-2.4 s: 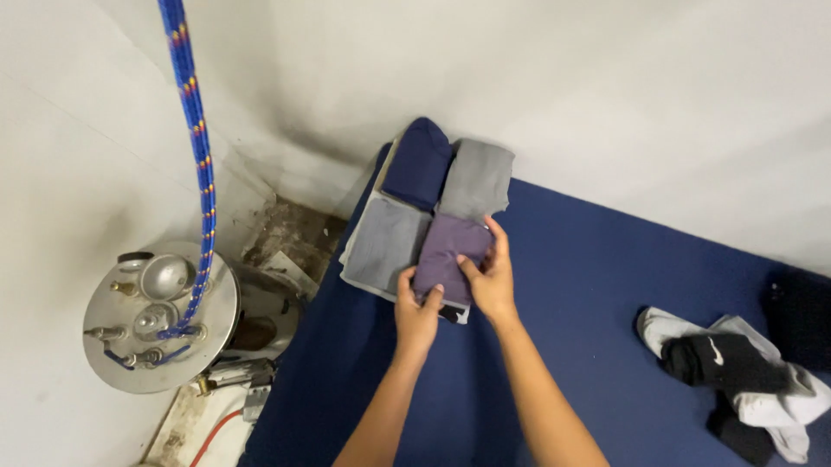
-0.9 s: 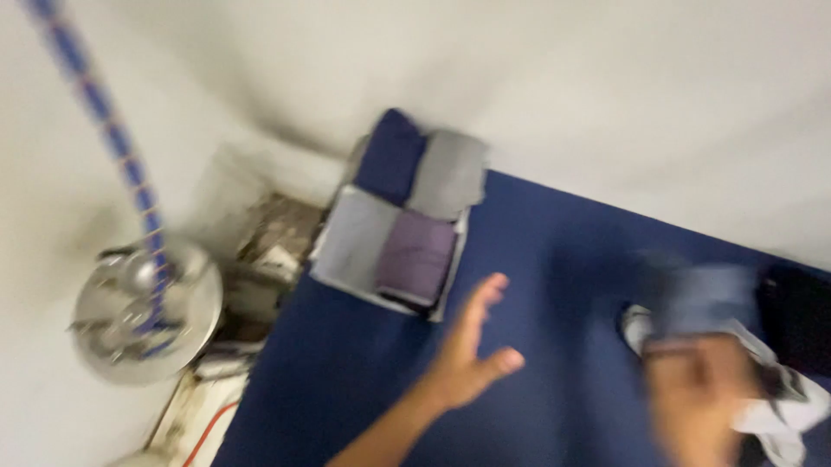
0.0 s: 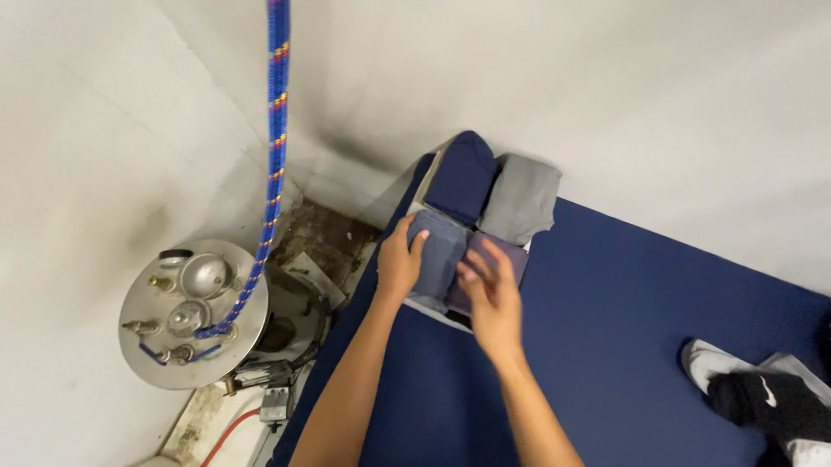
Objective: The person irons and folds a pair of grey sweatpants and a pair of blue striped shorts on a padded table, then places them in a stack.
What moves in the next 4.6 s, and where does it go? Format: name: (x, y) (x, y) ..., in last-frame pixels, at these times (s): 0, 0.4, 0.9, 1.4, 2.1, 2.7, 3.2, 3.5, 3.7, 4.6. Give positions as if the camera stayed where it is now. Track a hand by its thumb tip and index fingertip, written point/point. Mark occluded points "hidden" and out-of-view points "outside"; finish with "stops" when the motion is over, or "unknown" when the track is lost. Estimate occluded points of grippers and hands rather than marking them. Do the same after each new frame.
tan underwear with black waistband: hidden outside outside (794, 336) (523, 199) (550, 186) (529, 194) (556, 186) (536, 183) (523, 190)
black underwear with white-striped waistband: outside outside outside outside outside outside outside outside outside (595, 273)
left hand: (426, 231)/(415, 218) (443, 254)/(445, 226) (434, 254)/(433, 222) (590, 316)/(577, 276) (506, 183)/(501, 163) (545, 165)/(552, 154) (505, 191)/(506, 164) (541, 188)/(543, 170) (538, 194)/(532, 178) (578, 246)/(561, 219)
right hand: (469, 277)/(486, 247) (681, 364)/(676, 357) outside (603, 362)/(601, 362) (547, 197)/(558, 187) (544, 198)/(552, 164) (529, 207)/(534, 218) (550, 219)/(560, 217) (676, 268)/(681, 265) (623, 264)/(610, 252)

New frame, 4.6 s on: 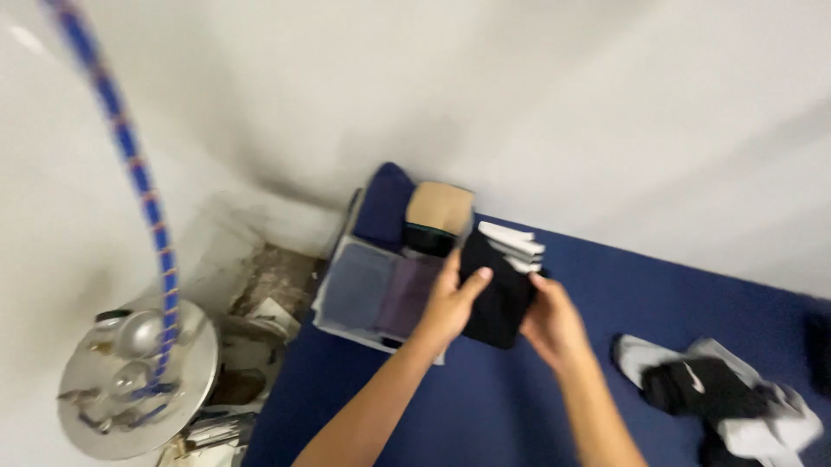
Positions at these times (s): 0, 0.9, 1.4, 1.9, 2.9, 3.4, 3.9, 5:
black underwear with white-striped waistband: (500, 285) (400, 204) stops
folded plain black garment: outside outside outside (773, 320) (427, 295) (422, 294) (432, 276) (423, 301)
black Nike socks: (701, 388) (701, 388) (701, 388) (701, 388) (701, 388) (701, 388) (706, 393) (547, 441)
left hand: (484, 262)/(473, 238) (394, 198)/(376, 167) (390, 230)/(414, 181) (405, 213)/(410, 176) (413, 292)/(402, 261) (413, 300)/(408, 265) (446, 298)/(437, 258) (416, 280)/(405, 261)
right hand: (532, 275)/(524, 265) (574, 300)/(586, 287) (784, 354)/(815, 347) (763, 336)/(774, 343) (439, 294)/(465, 273) (435, 296)/(456, 279) (664, 407)/(696, 390) (439, 341)/(453, 321)

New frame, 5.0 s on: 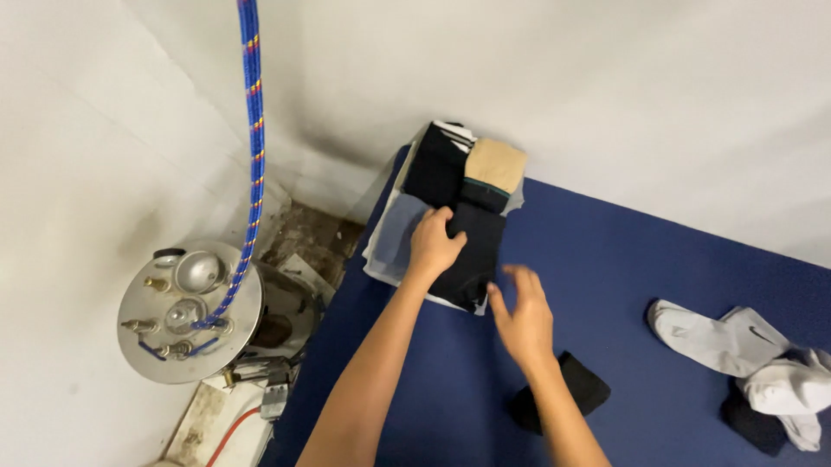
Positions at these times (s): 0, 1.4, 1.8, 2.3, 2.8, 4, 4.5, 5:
folded plain black garment: (469, 256) (461, 220) stops
black Nike socks: (569, 390) (569, 390) (569, 390) (569, 390) (569, 390) (548, 377) (754, 364) (754, 364)
left hand: (462, 236)/(451, 217) (439, 223)/(438, 188) (427, 203)/(424, 167) (464, 183)/(469, 154) (454, 174)/(452, 142) unknown
right hand: (489, 291)/(502, 274) (448, 230)/(451, 198) (486, 237)/(491, 210) (467, 190)/(470, 166) (478, 193)/(521, 172) (560, 385)/(569, 365) outside outside

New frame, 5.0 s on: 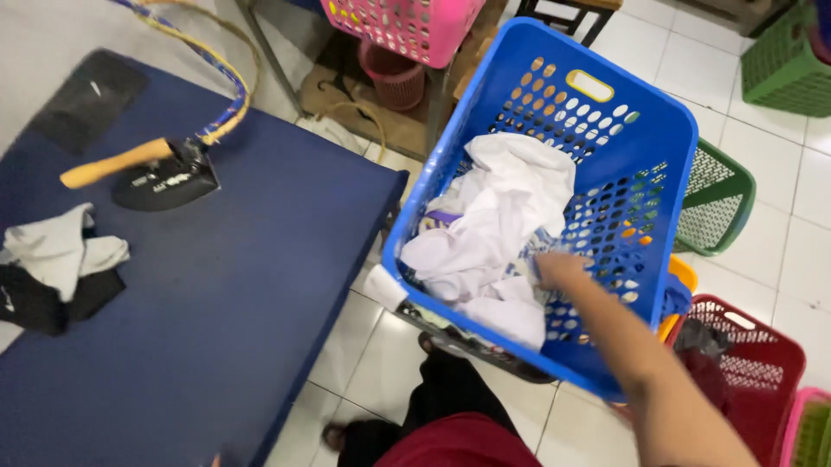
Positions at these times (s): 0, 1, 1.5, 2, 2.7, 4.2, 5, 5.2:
blue and white striped shorts: (543, 253) (133, 443) outside (126, 425) (124, 443) outside (205, 421) (207, 421)
left hand: (252, 448)/(240, 426) outside outside outside outside outside outside outside
right hand: (533, 282)/(538, 254) (202, 298)/(194, 282) unknown

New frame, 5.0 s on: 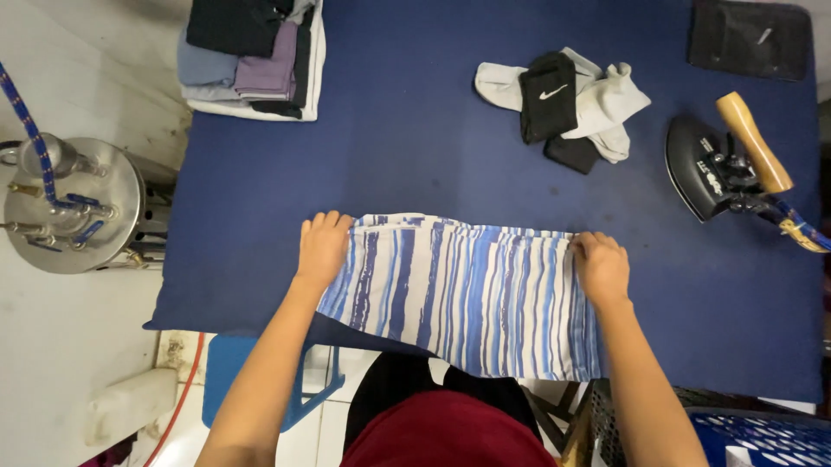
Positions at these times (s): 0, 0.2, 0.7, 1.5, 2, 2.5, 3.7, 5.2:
blue and white striped shorts: (465, 292) (463, 292) (477, 257) (422, 257) (418, 259) (434, 252) stops
steam iron with wooden handle: (721, 162) (721, 162) (721, 162) (721, 162) (721, 162) (721, 162) (455, 266) (568, 247)
left hand: (345, 234)/(348, 223) (345, 225)/(346, 218) (303, 220)/(312, 208) (323, 295)/(333, 287) (527, 338)/(527, 337) (469, 218)/(474, 185) (395, 296)/(399, 288) (350, 245)/(351, 233)
right hand: (577, 249)/(579, 244) (591, 244)/(591, 243) (643, 258)/(660, 257) (556, 292)/(549, 286) (563, 221)/(566, 212) (598, 184)/(629, 159) (426, 269)/(440, 271) (556, 227)/(587, 234)

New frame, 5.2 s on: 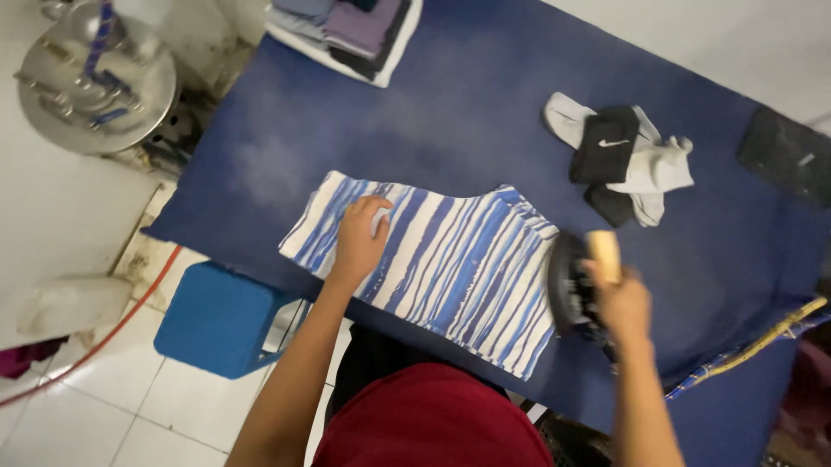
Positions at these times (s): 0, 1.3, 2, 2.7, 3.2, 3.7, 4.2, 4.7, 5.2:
blue and white striped shorts: (428, 266) (440, 219) (444, 244) (443, 248) (439, 239) (430, 238) (441, 235) stops
steam iron with wooden handle: (584, 285) (663, 301) (663, 301) (663, 301) (657, 300) (478, 264) (360, 236) (590, 275) (664, 315)
left hand: (379, 214)/(385, 202) (322, 237)/(335, 221) (441, 320)/(429, 312) (433, 320)/(417, 324) (451, 295)/(462, 266) (315, 210)/(300, 206) (251, 208)/(246, 197) (418, 313)/(432, 305) (379, 267)/(386, 262)
right hand: (578, 263)/(602, 280) (562, 320)/(556, 312) (549, 339)/(565, 332) (550, 241)/(565, 230) (686, 282)/(705, 302) (486, 250)/(509, 251) (345, 227)/(377, 237) (596, 255)/(613, 273) (566, 345)/(571, 327)

